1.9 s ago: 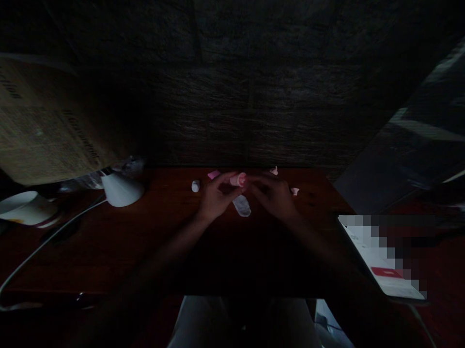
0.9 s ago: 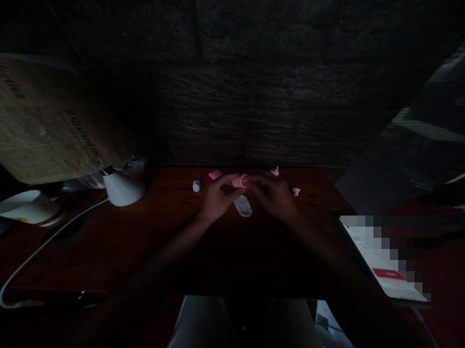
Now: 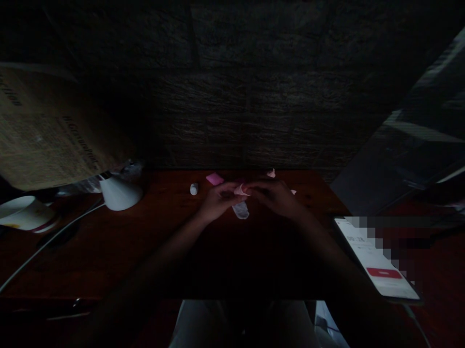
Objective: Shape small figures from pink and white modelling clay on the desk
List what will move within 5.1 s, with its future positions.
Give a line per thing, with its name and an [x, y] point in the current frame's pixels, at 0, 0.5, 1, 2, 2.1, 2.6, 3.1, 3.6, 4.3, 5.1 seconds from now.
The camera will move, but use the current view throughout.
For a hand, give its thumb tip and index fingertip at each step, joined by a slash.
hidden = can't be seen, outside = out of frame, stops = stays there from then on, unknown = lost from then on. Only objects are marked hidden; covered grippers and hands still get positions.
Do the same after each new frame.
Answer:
small elongated pale pink clay piece: [294, 191] hidden hidden [249, 184] stops
left hand: [246, 199]/[245, 188] [246, 203]/[245, 194] [244, 202]/[242, 191] [242, 193]/[239, 182] [242, 193]/[239, 181] [239, 192]/[237, 181] [240, 193]/[239, 181] stops
right hand: [247, 192]/[240, 191] [264, 181]/[261, 179] unknown

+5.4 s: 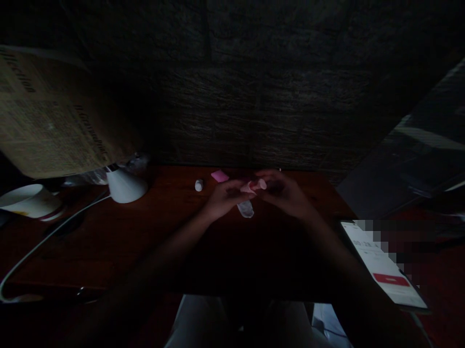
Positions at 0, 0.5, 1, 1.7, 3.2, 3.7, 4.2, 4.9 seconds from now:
pale pink hollow cone-shaped clay piece: [246, 189] [252, 194] [253, 195] stops
left hand: [253, 195]/[253, 188] [255, 199]/[255, 194] [253, 196]/[255, 191] [253, 194]/[256, 194] [253, 190]/[255, 200] [253, 190]/[255, 197] [254, 188]/[253, 197] [255, 190]/[250, 200]
right hand: [255, 193]/[254, 176] [257, 194]/[255, 177] [258, 197]/[254, 178] [261, 201]/[254, 174] [261, 197]/[259, 184] [259, 199]/[256, 183] stops

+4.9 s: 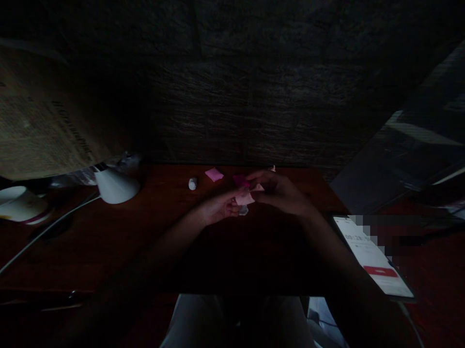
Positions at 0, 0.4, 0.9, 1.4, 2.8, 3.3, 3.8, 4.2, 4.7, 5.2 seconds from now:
left hand: [248, 189]/[243, 198] [248, 188]/[243, 197] [246, 184]/[250, 197] [246, 184]/[248, 199] [243, 182]/[247, 193] [246, 185]/[248, 191] [246, 185]/[247, 191] [246, 186]/[246, 192] [246, 186]/[244, 194] [244, 184]/[247, 188]

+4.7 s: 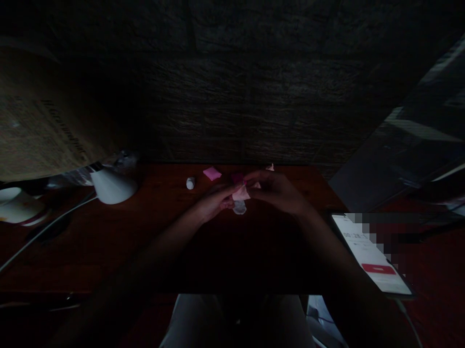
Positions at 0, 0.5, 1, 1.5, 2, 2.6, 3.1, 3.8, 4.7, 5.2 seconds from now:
pale pink hollow cone-shaped clay piece: [241, 193] [240, 192] [240, 189] [239, 187] [237, 188] [235, 187] [234, 187] [223, 175] [211, 194] [198, 197]
small elongated pale pink clay piece: [256, 186] [257, 186] [255, 186] [254, 186] [252, 186] [253, 186] [251, 187] hidden [248, 183] [241, 184]
left hand: [243, 185]/[241, 192] [241, 183]/[244, 186] [243, 182]/[245, 179] [242, 180]/[243, 179] [242, 180]/[243, 185] [238, 175]/[242, 182] [238, 178]/[242, 183] [218, 162]/[227, 175] [223, 176]/[220, 179] [245, 189]/[243, 183]
right hand: [246, 191]/[241, 182] [245, 192]/[242, 183] [244, 189]/[243, 182] [244, 189]/[243, 185] [243, 188]/[241, 185] [241, 188]/[242, 186] [239, 190]/[236, 189] [252, 174]/[251, 174] [245, 173]/[239, 177] [239, 177]/[235, 179]

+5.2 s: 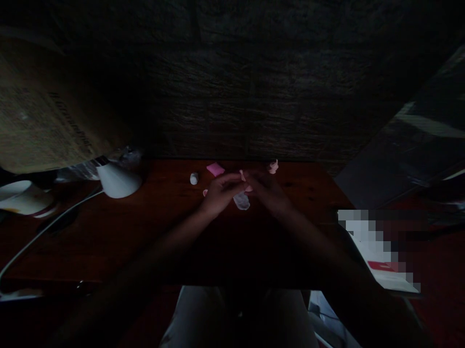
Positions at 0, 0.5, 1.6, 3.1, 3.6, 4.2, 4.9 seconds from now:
small elongated pale pink clay piece: [245, 181] [246, 182] [251, 179] [252, 176] [255, 176] stops
left hand: [249, 185]/[247, 179] [250, 187]/[248, 181] [250, 192]/[248, 187] [246, 183]/[248, 178] [246, 181]/[249, 176] [242, 174]/[250, 178] [245, 176]/[251, 178]
right hand: [243, 174]/[239, 176] [245, 178]/[244, 175] [244, 185]/[243, 187] [248, 182]/[245, 182] [248, 183]/[245, 181] [245, 182]/[242, 180] [245, 186]/[245, 178]

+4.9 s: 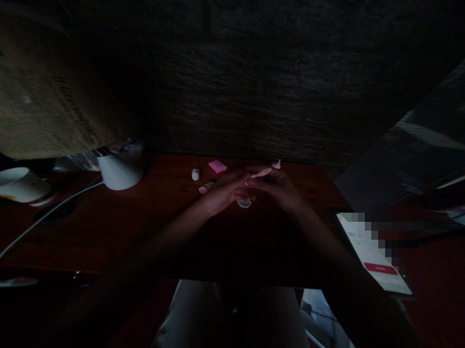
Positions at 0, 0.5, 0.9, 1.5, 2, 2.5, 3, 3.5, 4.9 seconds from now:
small elongated pale pink clay piece: [261, 174] [249, 177] [248, 177] [253, 181] [252, 180] [252, 181] [249, 181] [251, 177] [255, 178]
left hand: [250, 172]/[255, 175] [248, 170]/[254, 173] [250, 174]/[252, 174] [248, 173]/[259, 180] [247, 170]/[255, 182] [246, 169]/[248, 186] [248, 170]/[250, 183] [248, 170]/[249, 177] [248, 175]/[250, 175]
right hand: [249, 183]/[249, 174] [256, 174]/[255, 170] [253, 174]/[251, 171] [254, 186]/[248, 177] [250, 187]/[247, 174] [248, 188]/[247, 180] [250, 184]/[247, 172] stops

